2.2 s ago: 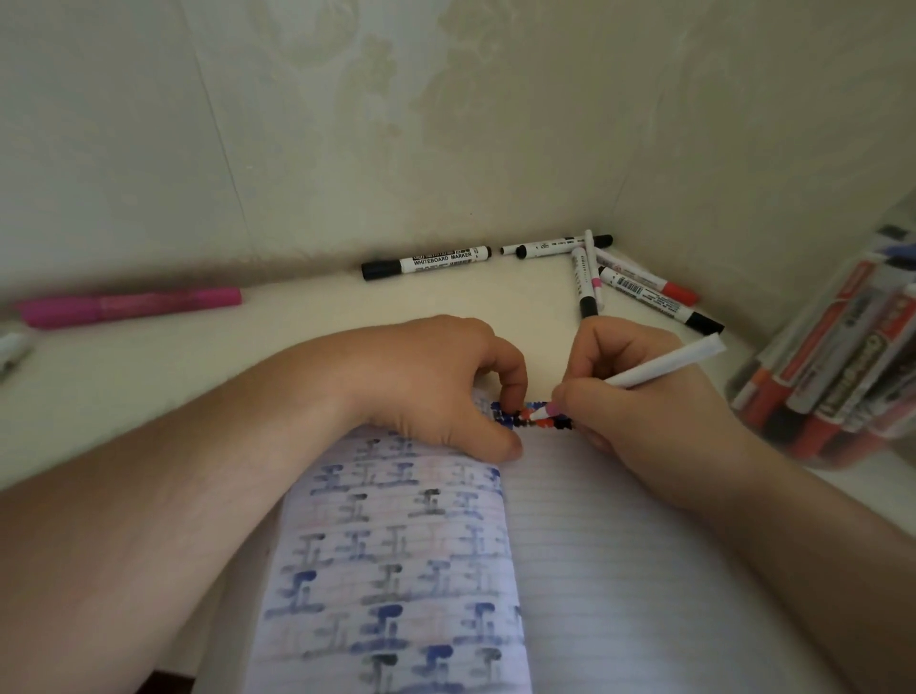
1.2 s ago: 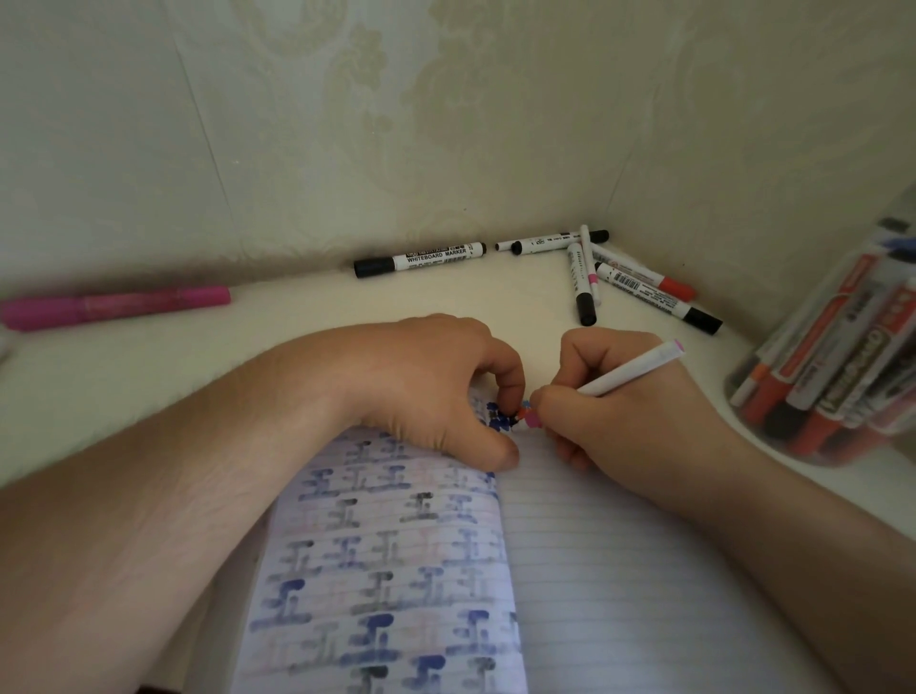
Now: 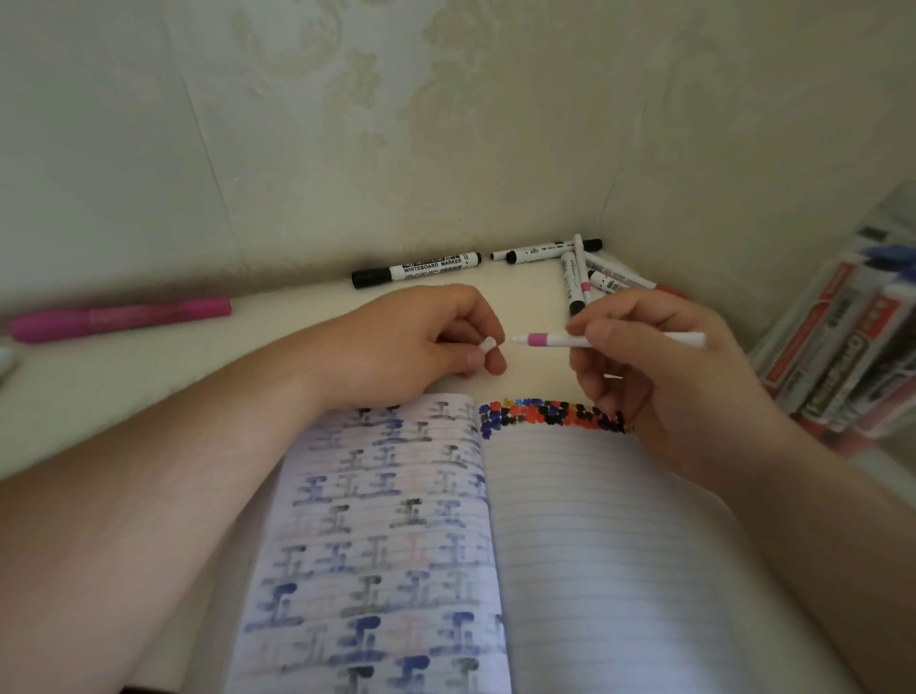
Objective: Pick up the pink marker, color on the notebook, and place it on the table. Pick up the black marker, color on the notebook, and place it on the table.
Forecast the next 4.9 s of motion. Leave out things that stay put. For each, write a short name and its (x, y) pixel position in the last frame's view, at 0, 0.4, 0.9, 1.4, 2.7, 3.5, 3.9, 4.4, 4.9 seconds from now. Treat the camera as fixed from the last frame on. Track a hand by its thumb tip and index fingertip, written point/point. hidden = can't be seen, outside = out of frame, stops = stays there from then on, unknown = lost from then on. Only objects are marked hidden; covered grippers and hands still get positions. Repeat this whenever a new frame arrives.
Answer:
slim white marker with purplish-pink band: (607, 341) (574, 352) (559, 341) (476, 310) (30, 395) stops
black marker with patterned white barrel: (571, 282) (571, 282) (571, 282) hidden hidden (655, 330) (682, 333) (612, 377) (597, 383)
left hand: (478, 358)/(497, 350) (485, 360)/(502, 355) (485, 353)/(501, 339) (448, 324)/(455, 308) (607, 313)/(593, 312) (600, 338)/(639, 335) (502, 427)/(524, 394) (512, 461)/(523, 410) (507, 466)/(500, 428)
right hand: (568, 332)/(576, 337) (579, 345)/(544, 344) (567, 331)/(567, 342) (553, 321)/(562, 271) (630, 333)/(620, 274) (603, 279)/(546, 263) (597, 349)/(620, 336) (531, 397)/(563, 409) (529, 402)/(555, 417)

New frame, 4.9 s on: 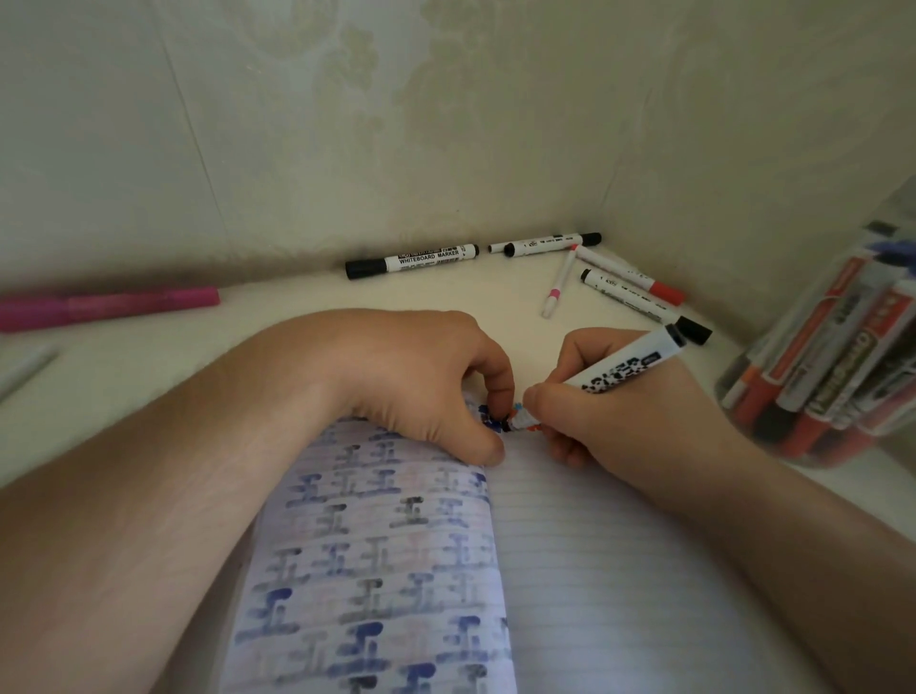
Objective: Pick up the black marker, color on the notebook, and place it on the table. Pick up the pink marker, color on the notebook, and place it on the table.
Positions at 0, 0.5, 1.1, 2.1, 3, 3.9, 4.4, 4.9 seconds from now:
black marker with patterned white barrel: (601, 378) (598, 381) (597, 379) (550, 328) (489, 350) (21, 409) stops
slim white marker with bright pink band: (560, 282) (560, 282) (560, 282) (560, 282) (560, 282) (560, 282) (557, 272) (606, 304)
left hand: (506, 462)/(500, 423) (508, 464)/(501, 421) (510, 464)/(502, 422) (475, 340)/(503, 324) (466, 353)/(468, 352) (410, 312)/(408, 311) (526, 274)/(498, 283) (556, 322)/(542, 326)
right hand: (530, 397)/(556, 413) (524, 401)/(560, 413) (529, 401)/(561, 413) (574, 318)/(566, 322) (553, 332)/(557, 304) (575, 334)/(569, 305) (598, 315)/(594, 289) (581, 289)/(579, 314)

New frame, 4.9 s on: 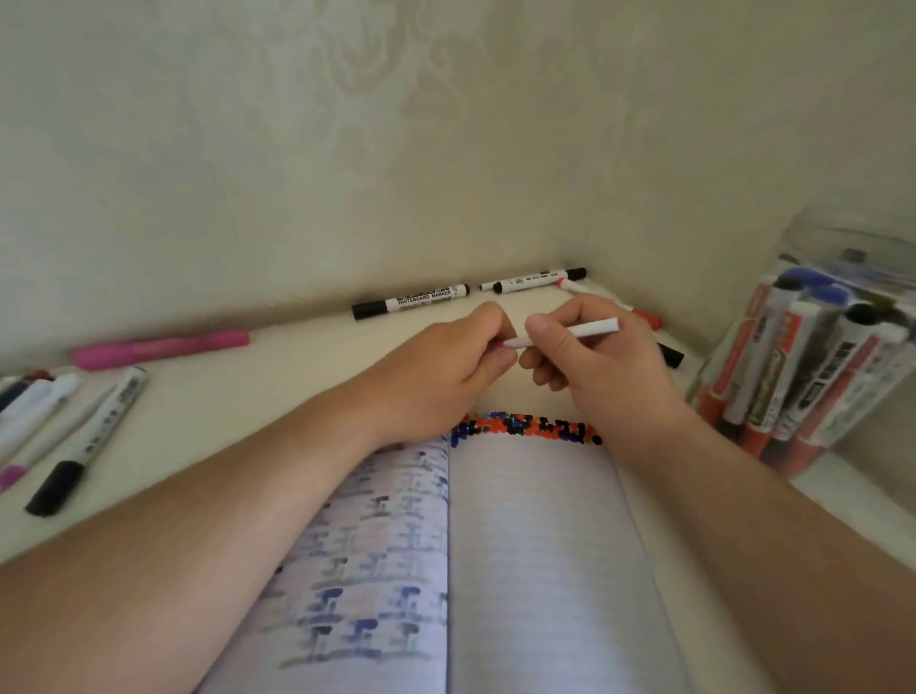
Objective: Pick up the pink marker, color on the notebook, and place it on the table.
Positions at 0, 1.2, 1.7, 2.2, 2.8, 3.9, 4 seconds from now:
slim white marker with bright pink band: (561, 333) (542, 394) (534, 402) (536, 399) (536, 391) (551, 336) (538, 335)
left hand: (516, 350)/(506, 354) (482, 427)/(494, 421) (482, 432)/(493, 420) (483, 429)/(494, 422) (481, 429)/(500, 415) (472, 343)/(487, 334) (471, 339)/(489, 334)
right hand: (534, 321)/(537, 343) (493, 410)/(528, 419) (488, 413)/(523, 426) (494, 415)/(525, 424) (490, 402)/(525, 417) (557, 331)/(555, 337) (544, 335)/(540, 330)

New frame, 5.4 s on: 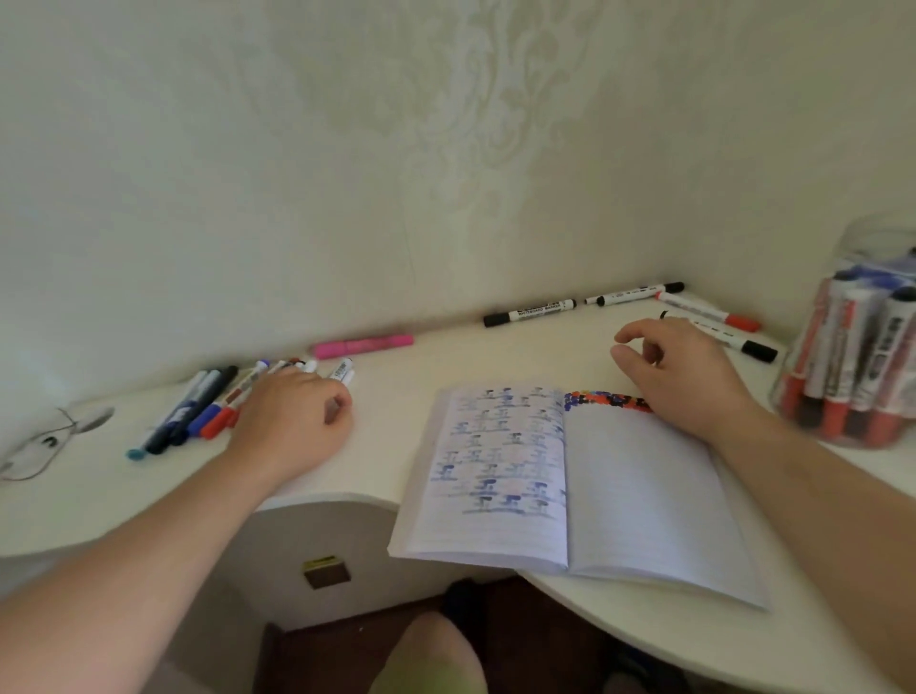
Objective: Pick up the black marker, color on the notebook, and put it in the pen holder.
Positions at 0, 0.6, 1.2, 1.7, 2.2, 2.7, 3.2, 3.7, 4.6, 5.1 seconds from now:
black-capped whiteboard marker: (530, 312) (548, 309) (639, 323) (662, 312) (641, 363) (638, 365) (638, 366) (640, 364) (643, 326) (616, 336)
left hand: (340, 409)/(340, 419) (525, 318)/(514, 322) (606, 343)/(636, 317) (598, 349)/(596, 321) (580, 395)/(591, 397) (584, 403)/(588, 397) (584, 402)/(586, 397) (582, 403)/(586, 397) (566, 363)/(572, 342) (568, 358)/(576, 341)
right hand: (616, 345)/(614, 342) (623, 334)/(620, 337) (620, 313)/(593, 318) (646, 298)/(621, 301) (602, 382)/(620, 385) (601, 387)/(619, 392) (600, 390)/(621, 393) (603, 385)/(624, 390) (658, 327)/(637, 326) (631, 337)/(621, 335)

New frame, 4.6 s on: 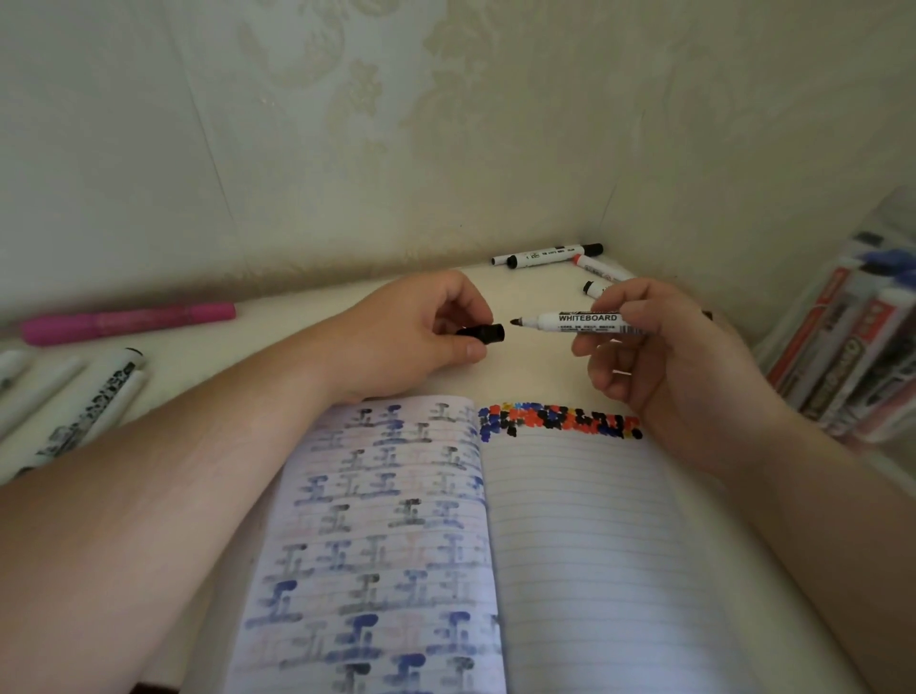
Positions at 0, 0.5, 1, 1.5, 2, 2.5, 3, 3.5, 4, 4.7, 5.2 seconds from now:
black-capped whiteboard marker: (608, 322) (566, 333) (560, 319) (808, 339) outside outside outside hidden hidden hidden hidden
black-capped whiteboard marker with Chinese lettering: (597, 291) (597, 291) (597, 291) (597, 291) (597, 291) (597, 291) (597, 291) (597, 291) (632, 310) (565, 312) (597, 310)
clear plastic pen holder with markers: (850, 341) (850, 341) (850, 341) (850, 341) (825, 344) (866, 360) (812, 333) (800, 336) (833, 322) stops
left hand: (479, 357)/(489, 328) (483, 350)/(495, 328) (475, 304)/(506, 295) (755, 129)/(690, 132) outside outside outside/(901, 213) (890, 394)/(858, 221) (616, 312)/(622, 285) (564, 276)/(559, 265) (543, 333)/(530, 338)
right hand: (620, 319)/(593, 317) (575, 328)/(567, 328) (568, 318)/(560, 310) (766, 278)/(844, 96) outside outside outside (852, 291)/(847, 274) (736, 419)/(699, 355) (539, 288)/(575, 318) (547, 280)/(571, 316)

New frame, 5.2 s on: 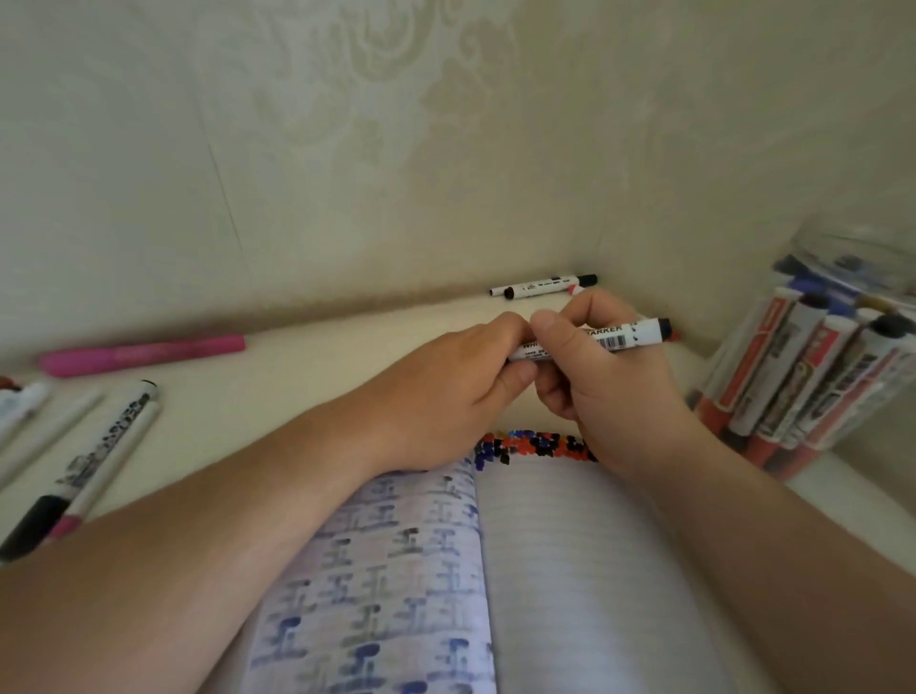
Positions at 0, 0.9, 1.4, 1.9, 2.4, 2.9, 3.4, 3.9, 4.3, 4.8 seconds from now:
black-capped whiteboard marker with Chinese lettering: (587, 342) (620, 362) (635, 395) (611, 418) (607, 423) (608, 421) (605, 420) (622, 383) (594, 378) (551, 378)
left hand: (534, 365)/(522, 370) (515, 449)/(501, 345) (510, 497)/(525, 435) (511, 497)/(519, 444) (512, 498)/(519, 447) (510, 498)/(520, 444) (510, 500)/(521, 445) (478, 382)/(490, 367) (478, 384)/(497, 372) (477, 338)/(483, 369)
right hand: (537, 316)/(560, 350) (562, 369)/(580, 346) (565, 427)/(582, 395) (539, 429)/(582, 439) (540, 438)/(581, 449) (539, 433)/(578, 445) (540, 433)/(579, 445) (590, 369)/(582, 376) (598, 373)/(568, 370) (562, 379)/(559, 379)

